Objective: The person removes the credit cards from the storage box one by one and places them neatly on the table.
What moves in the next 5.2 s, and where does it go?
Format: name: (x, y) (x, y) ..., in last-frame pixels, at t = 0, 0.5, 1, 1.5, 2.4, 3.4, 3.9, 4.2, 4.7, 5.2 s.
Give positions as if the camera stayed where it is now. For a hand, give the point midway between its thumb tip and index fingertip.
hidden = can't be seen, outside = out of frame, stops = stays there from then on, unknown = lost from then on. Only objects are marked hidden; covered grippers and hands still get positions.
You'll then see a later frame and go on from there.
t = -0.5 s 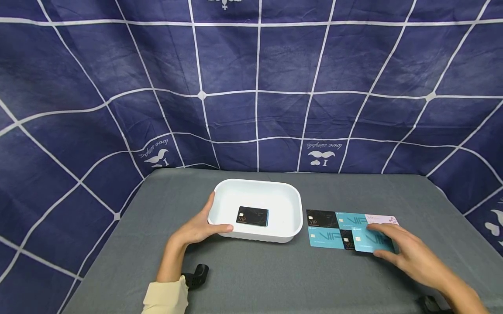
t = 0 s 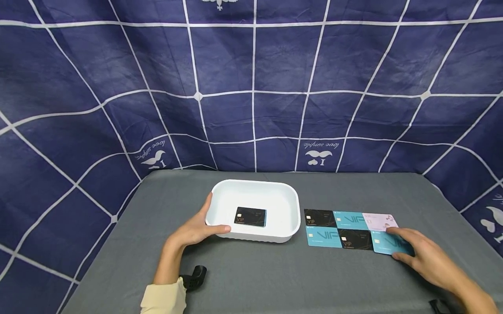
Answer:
right hand: (390, 246) (392, 245) (392, 243) (392, 242) (365, 229) (276, 226) (251, 209) (246, 213) stops

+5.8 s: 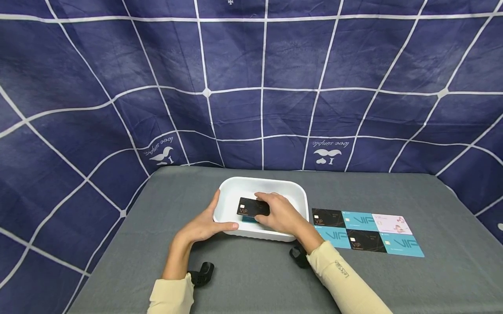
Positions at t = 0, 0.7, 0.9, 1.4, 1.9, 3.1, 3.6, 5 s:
black VIP card: (253, 208) (251, 206) (251, 206) (267, 222) (309, 241) (335, 259) (336, 258) (342, 257)
right hand: (252, 208) (250, 206) (251, 207) (266, 224) (309, 245) (335, 262) (337, 262) (326, 249)

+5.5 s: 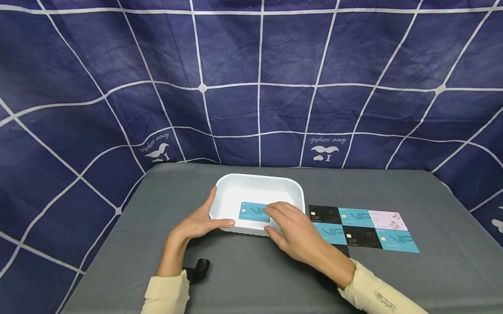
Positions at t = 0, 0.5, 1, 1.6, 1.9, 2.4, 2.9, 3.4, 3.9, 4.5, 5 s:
teal VIP card: (255, 212) (255, 212) (255, 212) (252, 212) (252, 212) (250, 211) (249, 210) (248, 208) (246, 206) (247, 205) (254, 206)
right hand: (261, 223) (242, 206) (243, 212) (247, 210) (247, 209) (246, 208) (245, 208) (244, 205) (240, 208) (241, 207) (248, 208)

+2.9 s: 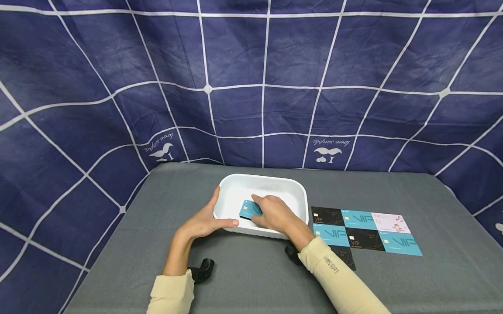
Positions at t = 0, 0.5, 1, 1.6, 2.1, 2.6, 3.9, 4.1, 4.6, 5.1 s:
teal VIP card: (253, 210) (251, 208) (250, 206) (252, 205) (259, 206) (279, 219) (331, 244) (337, 249) (353, 253) (368, 256)
right hand: (249, 208) (247, 205) (244, 208) (245, 207) (252, 208) (273, 220) (325, 247) (331, 250) (348, 255) (363, 259)

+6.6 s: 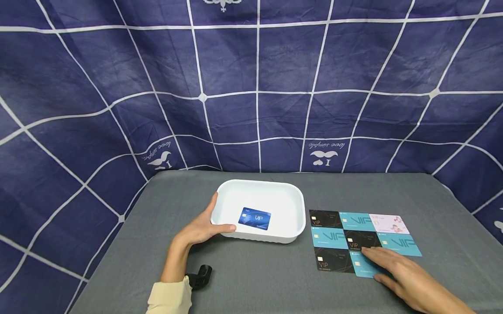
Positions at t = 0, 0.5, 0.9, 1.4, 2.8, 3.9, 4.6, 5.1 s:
right hand: (367, 268) (368, 269) (369, 268) (370, 267) (298, 228) (244, 215) stops

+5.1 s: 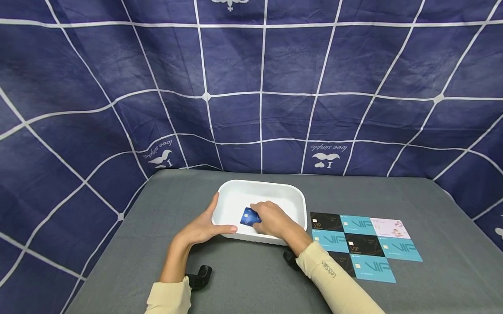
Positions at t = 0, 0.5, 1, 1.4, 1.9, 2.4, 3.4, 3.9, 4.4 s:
dark blue VIP card: (252, 217) (252, 218) (252, 218) (250, 216) (248, 217) (248, 215) (259, 220) (288, 230) (316, 245)
right hand: (248, 217) (247, 221) (247, 219) (243, 217) (241, 218) (242, 217) (252, 220) (280, 234) (311, 248)

